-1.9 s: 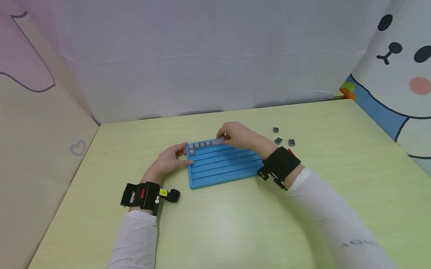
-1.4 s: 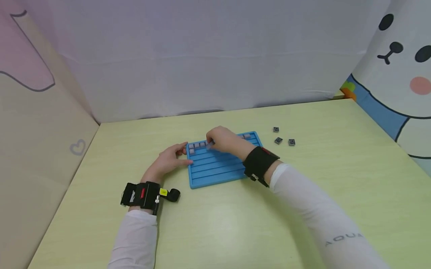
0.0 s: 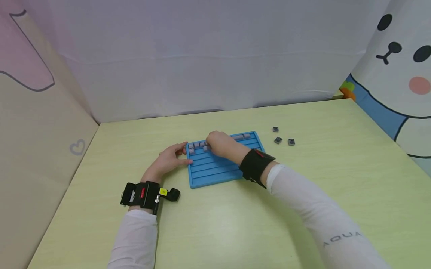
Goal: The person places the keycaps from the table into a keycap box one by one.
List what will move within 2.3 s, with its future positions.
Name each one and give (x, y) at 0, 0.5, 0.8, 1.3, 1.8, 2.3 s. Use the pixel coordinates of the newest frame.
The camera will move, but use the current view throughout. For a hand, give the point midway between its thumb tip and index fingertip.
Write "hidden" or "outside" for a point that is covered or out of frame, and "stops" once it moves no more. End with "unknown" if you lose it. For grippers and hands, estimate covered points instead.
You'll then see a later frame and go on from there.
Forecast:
wide gray keycap: (207, 149) (203, 149) (202, 149) stops
right hand: (208, 146) (203, 147) (202, 147) (199, 147) (197, 149) unknown

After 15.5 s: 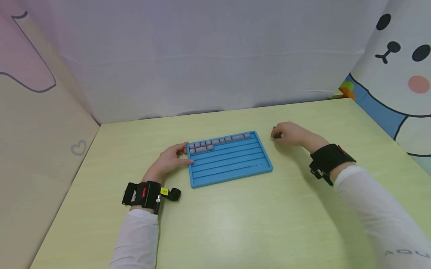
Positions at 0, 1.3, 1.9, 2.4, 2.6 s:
small gray keycap: (277, 135) (271, 136) (269, 137) (259, 132) hidden
right hand: (273, 139) (269, 138) (269, 137) (258, 132) unknown

